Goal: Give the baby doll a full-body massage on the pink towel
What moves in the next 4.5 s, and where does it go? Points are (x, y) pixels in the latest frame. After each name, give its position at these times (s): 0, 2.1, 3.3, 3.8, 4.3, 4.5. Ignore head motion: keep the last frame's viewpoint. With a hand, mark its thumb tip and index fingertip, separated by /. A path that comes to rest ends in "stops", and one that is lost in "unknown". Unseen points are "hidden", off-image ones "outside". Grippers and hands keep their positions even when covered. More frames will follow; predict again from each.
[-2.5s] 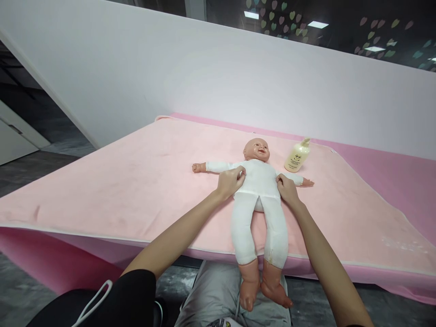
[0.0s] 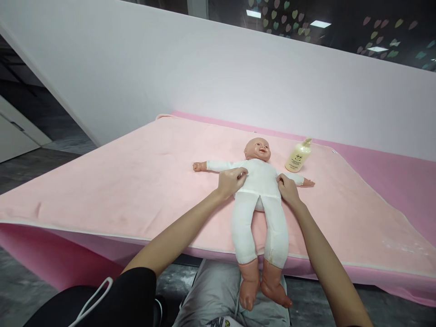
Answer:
left hand: (242, 174)/(246, 174) (240, 172)/(246, 169) (238, 168)/(230, 157) (228, 164)/(227, 161) (239, 159)/(237, 154) (238, 162)/(241, 154)

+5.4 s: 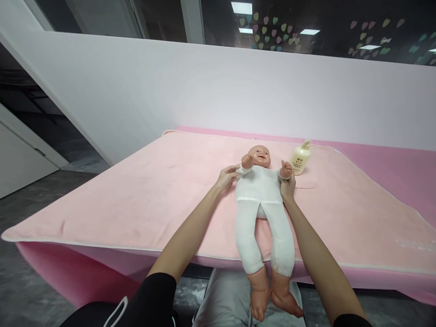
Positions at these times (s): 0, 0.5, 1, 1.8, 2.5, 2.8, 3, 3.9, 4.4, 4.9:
right hand: (281, 174)/(281, 167) (277, 176)/(277, 175) (280, 174)/(277, 172) (276, 176)/(276, 176) (279, 172)/(275, 172) (275, 171)/(275, 176) (276, 173)/(278, 178) (276, 174)/(279, 178) (275, 174)/(278, 179) (277, 176)/(278, 174)

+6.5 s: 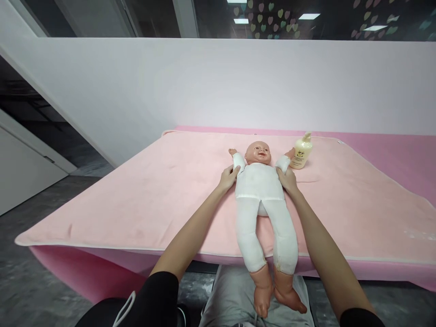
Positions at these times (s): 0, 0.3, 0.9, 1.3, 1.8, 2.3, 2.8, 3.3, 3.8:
left hand: (240, 166)/(242, 169) (240, 169)/(237, 165) (227, 164)/(223, 163) (206, 166)/(198, 164) (202, 166)/(194, 158) (240, 175)/(246, 172) stops
right hand: (277, 168)/(276, 173) (277, 168)/(279, 170) (297, 165)/(304, 162) (306, 168)/(314, 166) (314, 171)/(322, 171) (293, 167)/(290, 165) (281, 171)/(282, 167) unknown

